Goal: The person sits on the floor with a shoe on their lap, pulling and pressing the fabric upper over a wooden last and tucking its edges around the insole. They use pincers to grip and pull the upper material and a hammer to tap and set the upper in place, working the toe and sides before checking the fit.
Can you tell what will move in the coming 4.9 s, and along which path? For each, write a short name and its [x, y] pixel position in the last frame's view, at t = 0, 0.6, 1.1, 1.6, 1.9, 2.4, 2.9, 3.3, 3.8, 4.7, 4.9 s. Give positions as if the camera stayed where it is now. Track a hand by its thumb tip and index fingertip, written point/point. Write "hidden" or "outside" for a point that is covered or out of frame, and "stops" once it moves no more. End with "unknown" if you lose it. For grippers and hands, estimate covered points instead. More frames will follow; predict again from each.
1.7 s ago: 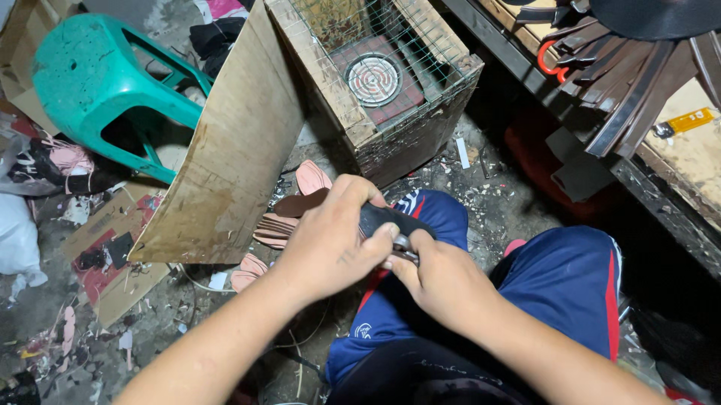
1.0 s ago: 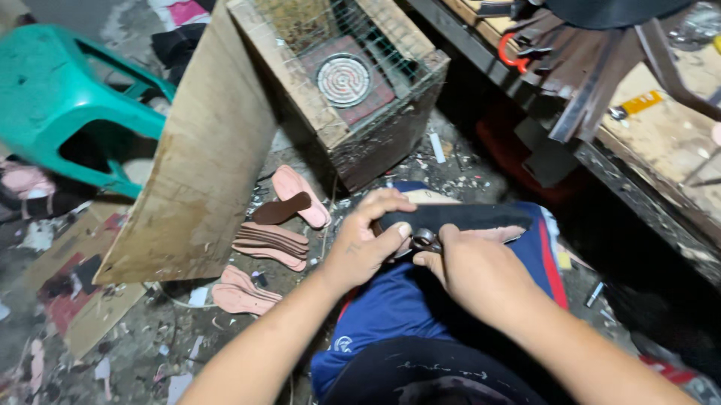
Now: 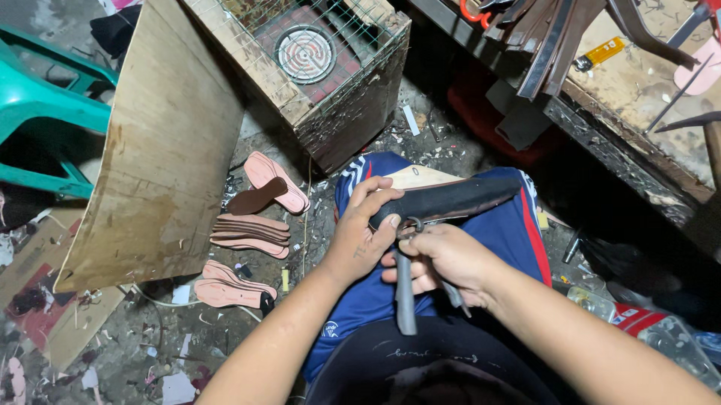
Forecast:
black shoe on wooden last: [443, 198] [445, 199] [457, 194] [466, 199] [465, 196] [478, 195] [425, 197] [452, 218] [476, 211] [502, 216] [506, 214]
metal pincers with grey handles: [419, 270] [472, 283] [514, 315] [514, 315] [514, 315] [514, 315] [514, 315] [514, 315] [514, 315] [547, 229] [538, 229]
cobbler's hammer with wooden handle: [714, 144] [714, 144] outside [540, 212] [501, 204] [457, 206] outside outside stops
left hand: [395, 222]/[399, 195] [408, 220]/[400, 191] [415, 215]/[406, 170] [426, 231]/[418, 175] [423, 230]/[415, 176] [424, 229]/[418, 177] [395, 223]/[395, 158] [451, 209]/[455, 165] [497, 219]/[491, 130] [524, 217]/[538, 182] [528, 220]/[543, 186]
right hand: [408, 247]/[396, 250] [466, 301]/[470, 266] [679, 161]/outside [524, 251]/[515, 250] [481, 234]/[499, 205] [455, 238]/[468, 217] [701, 188]/outside [546, 227]/[559, 189] [525, 200]/[535, 167] [557, 241]/[553, 207] [550, 249]/[543, 226]

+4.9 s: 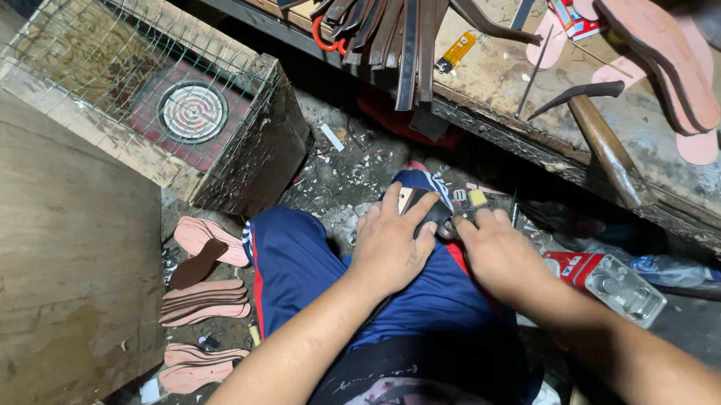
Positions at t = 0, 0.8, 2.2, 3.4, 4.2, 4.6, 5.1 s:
black shoe on wooden last: [412, 231] [408, 229] [400, 269] [364, 295] [347, 290] [350, 299] [350, 281]
metal pincers with grey handles: [451, 231] [446, 230] [431, 280] [404, 291] [384, 292] [387, 305] [429, 324]
left hand: [433, 231]/[436, 193] [431, 232]/[441, 202] [416, 284]/[418, 245] [376, 300]/[370, 259] [354, 295]/[353, 257] [362, 301]/[360, 267] [365, 272]/[353, 242]
right hand: [469, 245]/[457, 223] [459, 246]/[462, 237] [435, 289]/[441, 270] [415, 317]/[425, 294] [389, 318]/[387, 284] [390, 332]/[399, 317] [431, 340]/[430, 306]

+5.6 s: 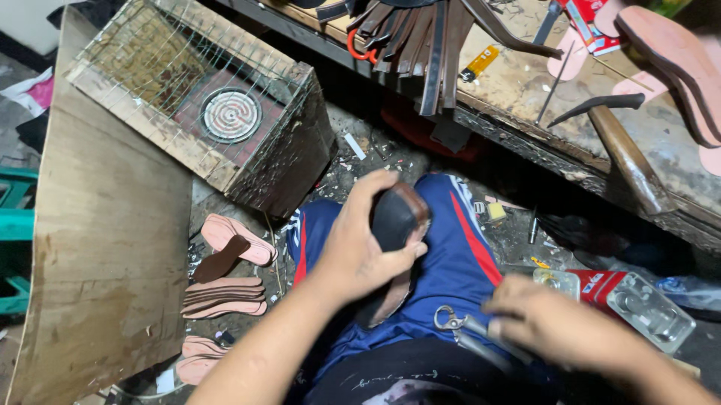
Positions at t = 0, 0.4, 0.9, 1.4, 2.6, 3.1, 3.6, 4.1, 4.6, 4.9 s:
black shoe on wooden last: [393, 250] [371, 229] [370, 238] [370, 239] [366, 229] [366, 229] [391, 221] [356, 237] [334, 255] [313, 278]
cobbler's hammer with wooden handle: [620, 146] [615, 139] [569, 247] [612, 273] [484, 249] [472, 260] [531, 230] [445, 258] [444, 253] [408, 234]
left hand: [418, 247]/[391, 178] [425, 216]/[418, 190] [416, 256]/[410, 204] [415, 255]/[408, 205] [415, 247]/[401, 199] [416, 244]/[402, 191] [406, 244]/[378, 190] [377, 258]/[345, 203] [358, 272]/[324, 214] [262, 235]/[294, 189]
right hand: [487, 333]/[477, 308] [604, 167]/[636, 138] [536, 266]/[536, 247] [511, 262]/[514, 253] [488, 272]/[500, 239] [467, 277]/[483, 259] [538, 269]/[559, 212] [484, 287]/[476, 235] [471, 277]/[476, 227] [446, 261]/[439, 211]

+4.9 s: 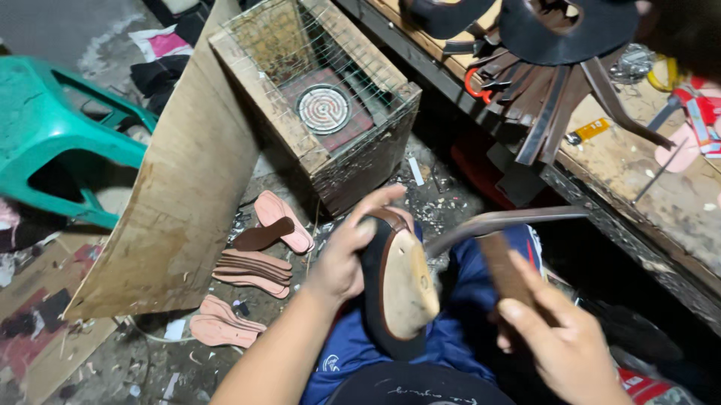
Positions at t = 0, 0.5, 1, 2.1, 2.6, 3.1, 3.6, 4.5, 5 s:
black shoe on wooden last: [399, 281] [397, 288] [438, 246] [453, 257] [457, 259] [452, 249] [455, 242] [462, 251] [466, 249]
cobbler's hammer with wooden handle: [505, 270] [498, 251] [553, 257] [558, 301] [535, 270] [540, 300] [524, 298] [570, 306] [574, 276]
left hand: [370, 227]/[402, 196] [384, 212]/[412, 227] [376, 190]/[395, 191] [441, 268]/[433, 243] [453, 267]/[441, 238] [460, 240]/[423, 225] [466, 232]/[428, 219] [459, 252]/[431, 242] [458, 257]/[438, 239]
right hand: [515, 309]/[518, 259] [493, 286]/[500, 238] [535, 295]/[544, 265] [559, 328]/[578, 295] [532, 294]/[544, 262] [534, 320]/[549, 289] [517, 323]/[529, 300] [554, 316]/[566, 292] [565, 294]/[583, 267]

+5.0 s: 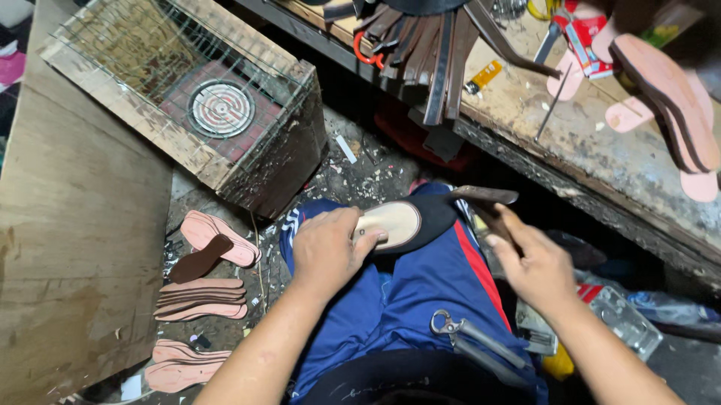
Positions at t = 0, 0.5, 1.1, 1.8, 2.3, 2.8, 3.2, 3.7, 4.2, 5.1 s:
black shoe on wooden last: [389, 225] [387, 226] [385, 213] [388, 232] [389, 231] [388, 248] [386, 237] [383, 228] [384, 227] [378, 213]
cobbler's hammer with wooden handle: [496, 222] [505, 235] [467, 257] [468, 221] [472, 272] [464, 240] [473, 253] [479, 237] [504, 227] [481, 243]
left hand: [382, 235]/[359, 222] [382, 230]/[357, 225] [383, 210]/[348, 208] [381, 253]/[379, 217] [381, 260]/[377, 212] [378, 282]/[375, 220] [382, 265]/[374, 211] [375, 248]/[383, 208] [377, 248]/[386, 207] [379, 196]/[342, 198]
right hand: [492, 241]/[502, 210] [496, 253]/[504, 226] [469, 266]/[473, 241] [467, 243]/[477, 209] [471, 291]/[478, 263] [464, 267]/[470, 225] [465, 274]/[474, 244] [468, 259]/[475, 237] [499, 250]/[510, 222] [474, 263]/[485, 235]

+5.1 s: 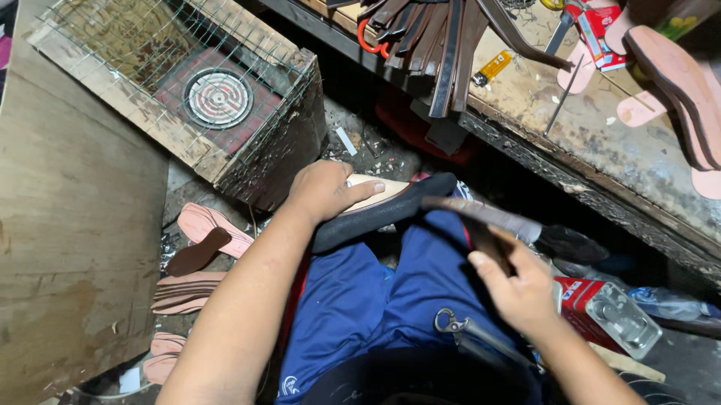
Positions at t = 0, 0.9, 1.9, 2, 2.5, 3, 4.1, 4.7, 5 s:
black shoe on wooden last: [381, 207] [405, 257] [404, 256] [406, 255] [392, 265] [370, 256] [282, 256] [282, 260] [255, 248]
cobbler's hammer with wooden handle: [487, 240] [524, 244] [551, 243] [560, 251] [528, 249] [491, 268] [393, 271] [403, 246] [558, 157]
left hand: [382, 190]/[344, 192] [403, 308]/[398, 234] [400, 309]/[395, 238] [401, 310]/[398, 239] [459, 265]/[453, 220] [386, 273]/[389, 227] [278, 245]/[271, 217] [269, 255]/[261, 223] [218, 230]/[195, 210]
right hand: [479, 260]/[491, 231] [531, 279]/[545, 237] [545, 279]/[562, 240] [549, 277]/[570, 237] [530, 279]/[537, 243] [500, 303]/[505, 252] [405, 302]/[390, 254] [412, 276]/[409, 230] [553, 198]/[573, 158]

